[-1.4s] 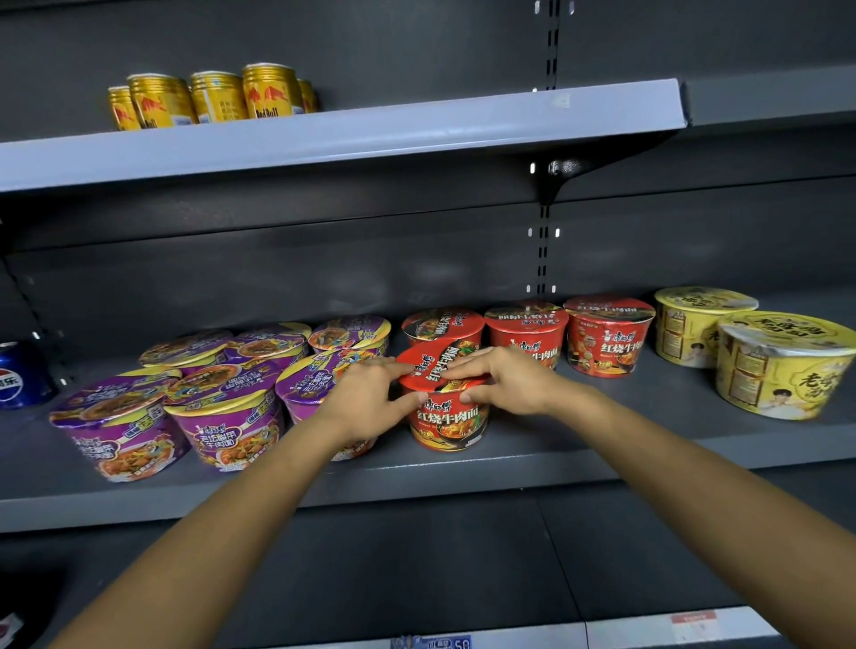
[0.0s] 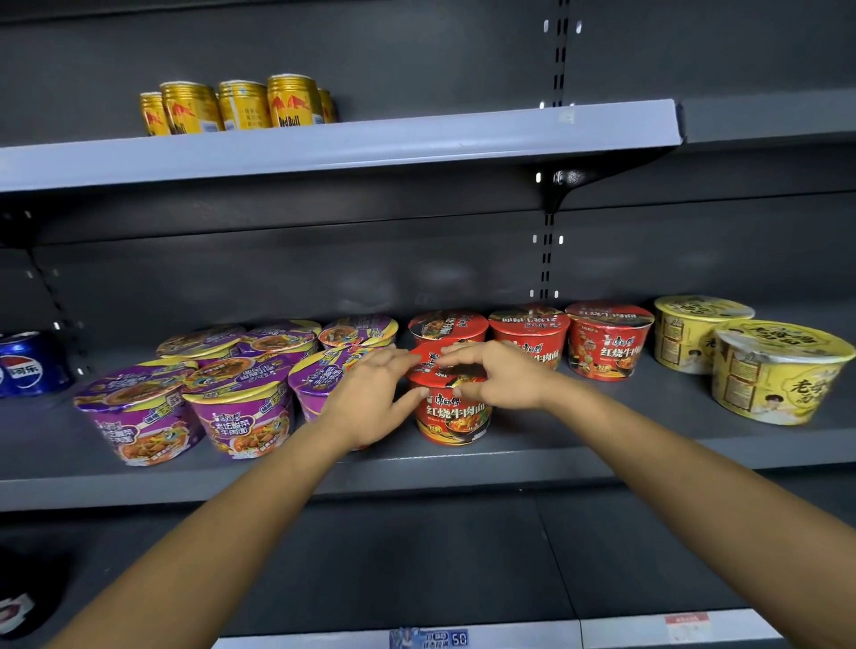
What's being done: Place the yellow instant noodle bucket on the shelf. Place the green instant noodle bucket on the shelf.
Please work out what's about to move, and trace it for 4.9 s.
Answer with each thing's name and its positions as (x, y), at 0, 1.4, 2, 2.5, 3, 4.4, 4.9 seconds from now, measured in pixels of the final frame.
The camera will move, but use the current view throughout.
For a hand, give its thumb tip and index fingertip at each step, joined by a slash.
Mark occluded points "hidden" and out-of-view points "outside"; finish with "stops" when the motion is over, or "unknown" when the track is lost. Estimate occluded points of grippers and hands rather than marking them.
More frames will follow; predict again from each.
left hand: (428, 387)/(420, 350) (186, 621)/(184, 584) outside outside outside outside outside
right hand: (452, 388)/(433, 356) (212, 635)/(199, 620) outside outside outside outside outside

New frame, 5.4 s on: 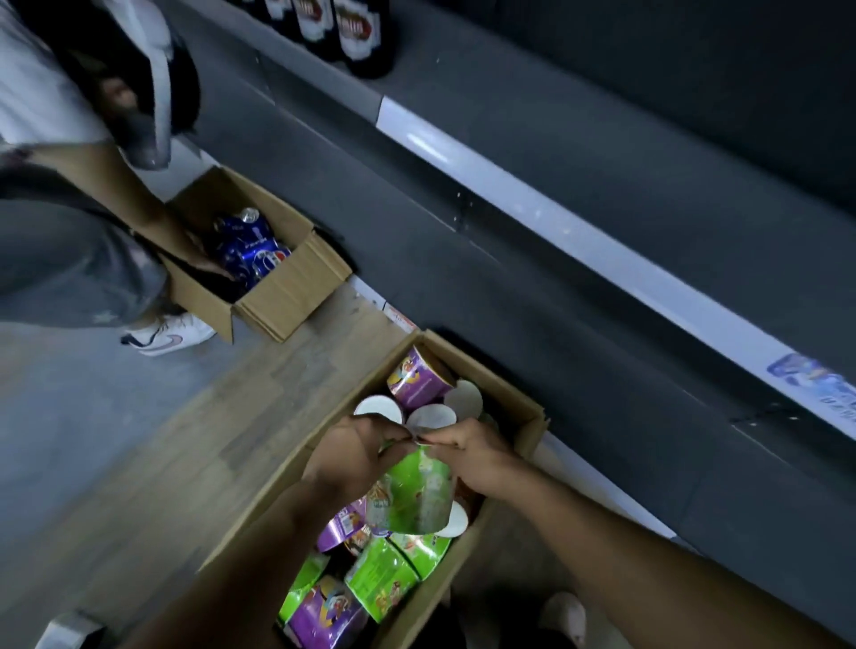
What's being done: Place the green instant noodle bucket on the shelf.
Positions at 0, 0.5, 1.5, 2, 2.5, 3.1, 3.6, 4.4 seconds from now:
green instant noodle bucket: (413, 487) (551, 429) hidden hidden hidden hidden hidden hidden
left hand: (419, 442)/(416, 441) (562, 363)/(542, 352) unknown
right hand: (428, 451)/(417, 443) (560, 369)/(541, 355) unknown

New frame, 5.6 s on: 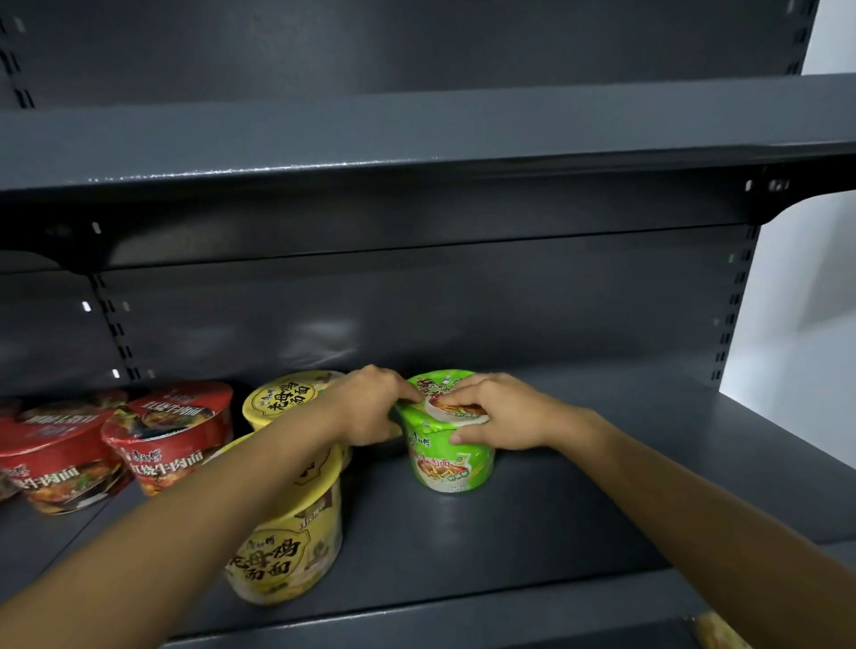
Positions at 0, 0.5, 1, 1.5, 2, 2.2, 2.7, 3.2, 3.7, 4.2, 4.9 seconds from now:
green instant noodle bucket: (449, 434) (451, 420) (453, 415) (443, 415) stops
left hand: (404, 425)/(430, 392) (424, 411)/(425, 392) (411, 406)/(422, 371) (406, 407)/(416, 369) (415, 411)/(422, 378) (423, 412)/(422, 379) (423, 412)/(422, 385) (423, 411)/(429, 379) (412, 409)/(435, 386) (409, 412)/(432, 386) (419, 408)/(438, 381)
right hand: (450, 434)/(435, 391) (479, 411)/(443, 388) (464, 421)/(446, 381) (457, 420)/(437, 383) (444, 420)/(429, 379) (445, 421)/(430, 379) (454, 417)/(432, 383) (453, 419)/(432, 382) (459, 413)/(435, 385) (458, 413)/(433, 387) (468, 411)/(438, 388)

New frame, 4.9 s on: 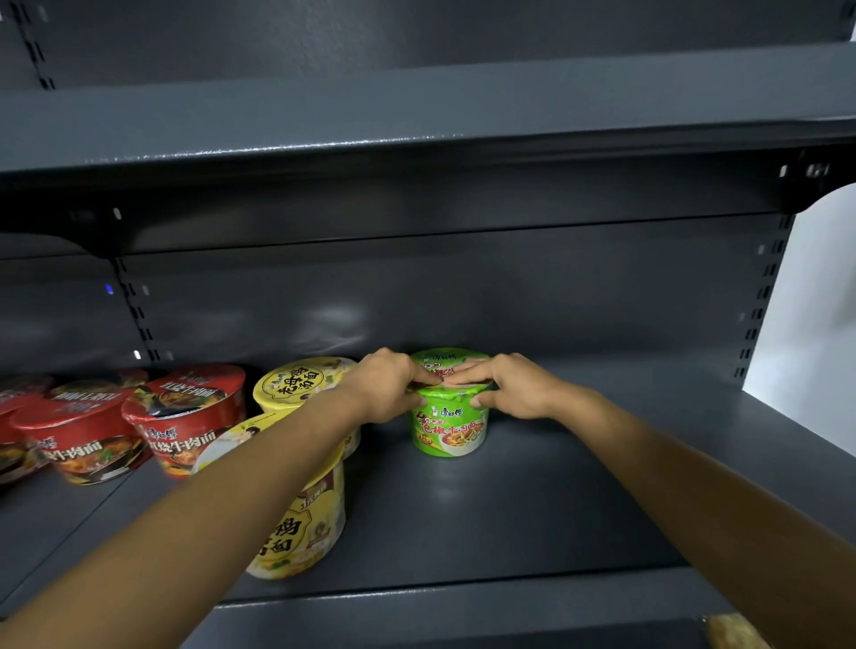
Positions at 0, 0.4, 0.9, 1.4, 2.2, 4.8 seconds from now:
left hand: (424, 396)/(445, 370) (420, 384)/(422, 365) (252, 400)/(259, 379) outside outside outside
right hand: (474, 401)/(445, 377) (433, 386)/(416, 355) (244, 406)/(232, 379) outside outside outside

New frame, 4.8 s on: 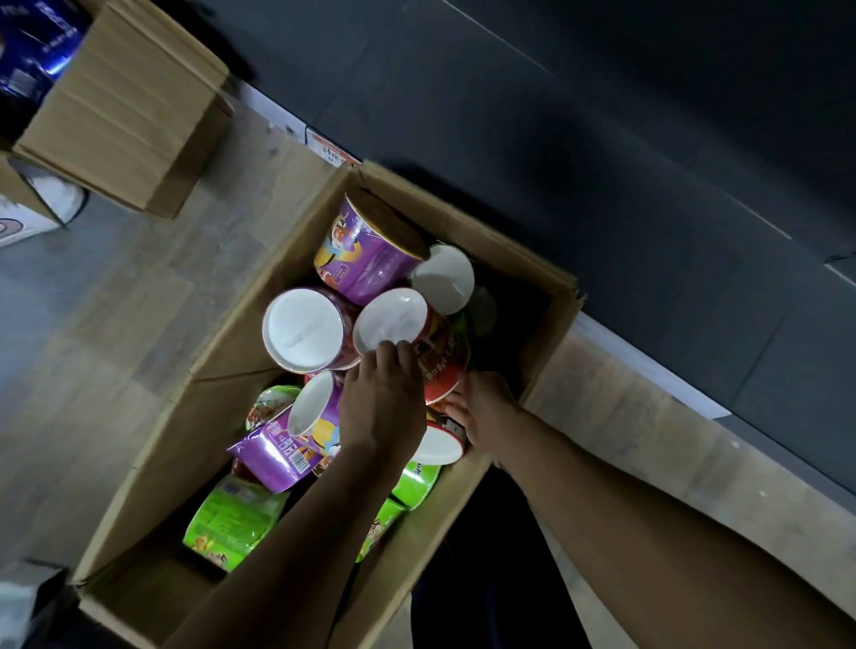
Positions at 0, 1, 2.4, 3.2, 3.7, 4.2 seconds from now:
red instant noodle bucket: (413, 341) (438, 399) hidden hidden hidden hidden
left hand: (407, 394)/(402, 361) (409, 347)/(424, 316) unknown
right hand: (458, 375)/(453, 378) (469, 346)/(442, 333) unknown

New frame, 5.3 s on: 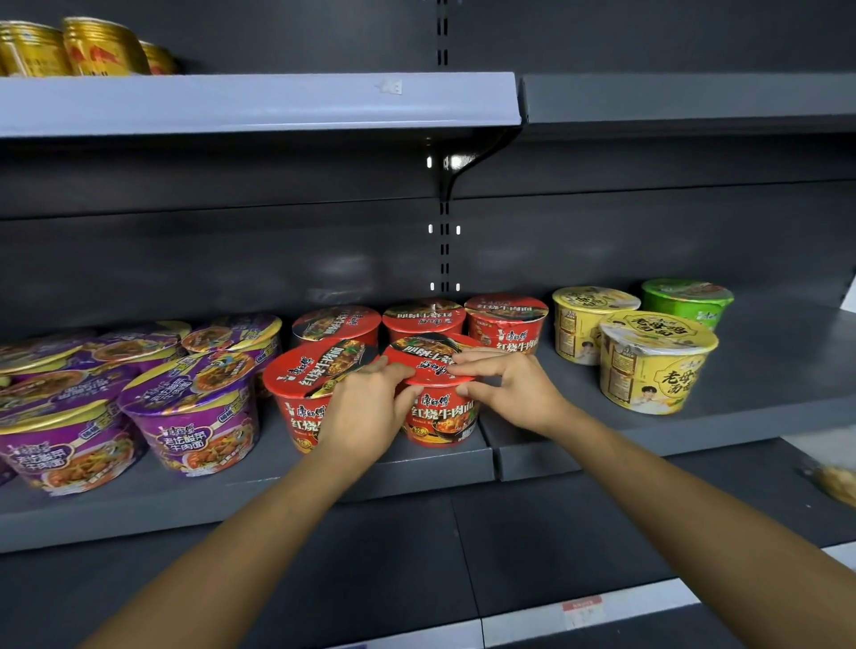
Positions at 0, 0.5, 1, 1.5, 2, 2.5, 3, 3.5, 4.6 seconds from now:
left hand: (417, 386)/(410, 366) (423, 385)/(412, 364) (427, 384)/(413, 366) (425, 382)/(414, 363) (420, 383)/(412, 362) (414, 425)/(399, 400) (363, 614)/(344, 560) outside outside
right hand: (458, 388)/(448, 366) (458, 388)/(448, 366) (459, 388)/(448, 367) (458, 388)/(445, 367) (456, 390)/(444, 363) (452, 419)/(439, 373) (397, 620)/(374, 565) outside outside

